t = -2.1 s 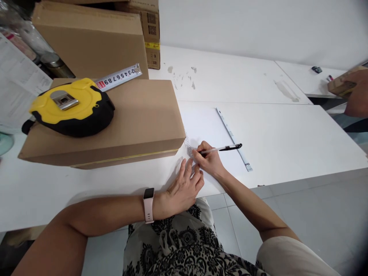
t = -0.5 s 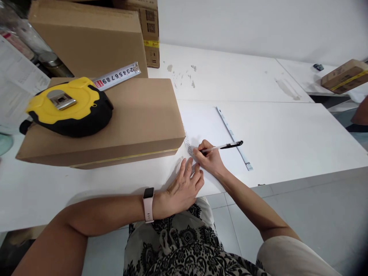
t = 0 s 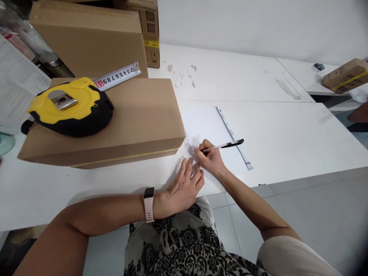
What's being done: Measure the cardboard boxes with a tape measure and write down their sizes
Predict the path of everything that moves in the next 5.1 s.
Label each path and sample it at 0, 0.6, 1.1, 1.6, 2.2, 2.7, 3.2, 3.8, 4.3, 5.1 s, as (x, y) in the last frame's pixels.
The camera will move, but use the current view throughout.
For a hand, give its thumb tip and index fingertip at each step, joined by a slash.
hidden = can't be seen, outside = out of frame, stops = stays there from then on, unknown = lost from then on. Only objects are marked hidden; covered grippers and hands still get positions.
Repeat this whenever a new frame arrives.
yellow and black tape measure: (70, 107) (70, 107) (70, 107) (70, 107) (70, 107) (70, 107) (70, 107) (69, 102) outside (7, 127)
black and clear pen: (220, 146) (220, 146) (221, 146) (222, 146) (221, 146) (221, 151) (197, 144) stops
right hand: (194, 149)/(202, 154) (194, 149)/(202, 153) (195, 149)/(202, 153) (196, 148)/(203, 153) (196, 149)/(204, 153) (204, 140)/(204, 140) (215, 137)/(209, 124) (210, 137)/(204, 131) (204, 139)/(198, 132) (229, 99)/(209, 96)

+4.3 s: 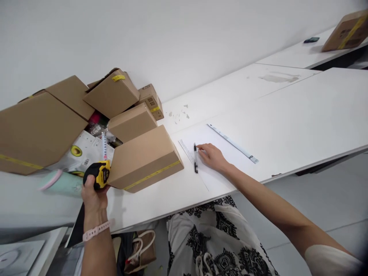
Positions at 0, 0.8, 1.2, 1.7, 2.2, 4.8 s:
yellow and black tape measure: (98, 175) (109, 166) (137, 155) (114, 173) (89, 192) hidden
left hand: (98, 173)/(97, 170) (100, 170)/(107, 158) (133, 147)/(139, 150) unknown
right hand: (200, 151)/(195, 148) (181, 126)/(177, 127) (170, 140)/(165, 140) (171, 147)/(160, 145) (165, 151)/(159, 146) (157, 120)/(159, 128)

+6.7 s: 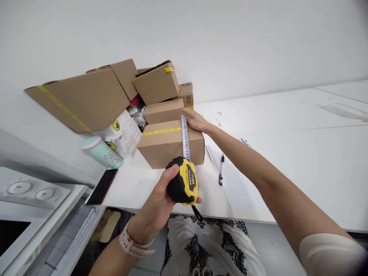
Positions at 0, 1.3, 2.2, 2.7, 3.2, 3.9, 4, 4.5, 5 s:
yellow and black tape measure: (182, 181) (191, 205) (166, 130) (164, 132) stops
black and clear pen: (221, 169) (221, 169) (221, 169) (237, 157) (242, 164) (241, 163) (241, 166) (243, 170) (242, 171)
left hand: (179, 163)/(188, 166) (195, 197)/(200, 193) (174, 138)/(165, 119) (210, 170)/(216, 166) (231, 224)/(239, 196) (229, 214)/(238, 196) stops
right hand: (188, 120)/(180, 111) (192, 110)/(186, 111) (218, 157)/(224, 159) (231, 150)/(226, 148) (233, 158)/(225, 166) (223, 167)/(225, 172) (222, 169)/(225, 171) (222, 173)/(228, 177) (221, 174)/(228, 178)

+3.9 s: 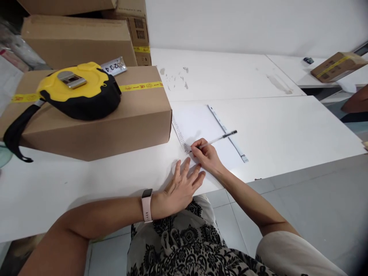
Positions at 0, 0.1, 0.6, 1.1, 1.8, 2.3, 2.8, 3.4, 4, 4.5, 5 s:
black and clear pen: (213, 141) (212, 145) (212, 149) (210, 150) (211, 148) stops
right hand: (191, 146)/(192, 150) (189, 149)/(191, 149) (189, 152)/(195, 155) (188, 153)/(195, 156) (190, 152)/(196, 155) stops

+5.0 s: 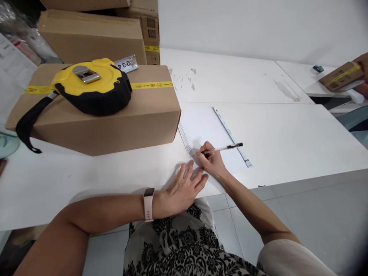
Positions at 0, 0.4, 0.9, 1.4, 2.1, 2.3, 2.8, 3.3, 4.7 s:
yellow and black tape measure: (91, 87) (91, 87) (91, 87) (91, 87) outside outside outside (31, 125) outside
cardboard box with yellow tape stripe: (99, 110) (99, 110) (99, 110) (99, 110) (99, 110) (99, 110) (124, 124) (131, 146) (117, 157)
black and clear pen: (220, 149) (220, 149) (226, 154) (203, 161) (195, 169) stops
left hand: (198, 192)/(207, 174) (198, 192)/(208, 175) (198, 196)/(207, 175) (157, 135)/(143, 117) outside unknown
right hand: (196, 153)/(203, 156) (197, 153)/(203, 156) (202, 143)/(203, 145) (205, 146)/(193, 136) (205, 143)/(196, 135) (200, 141)/(193, 130) (184, 136)/(176, 113) (185, 125)/(183, 104) (170, 134)/(160, 128)

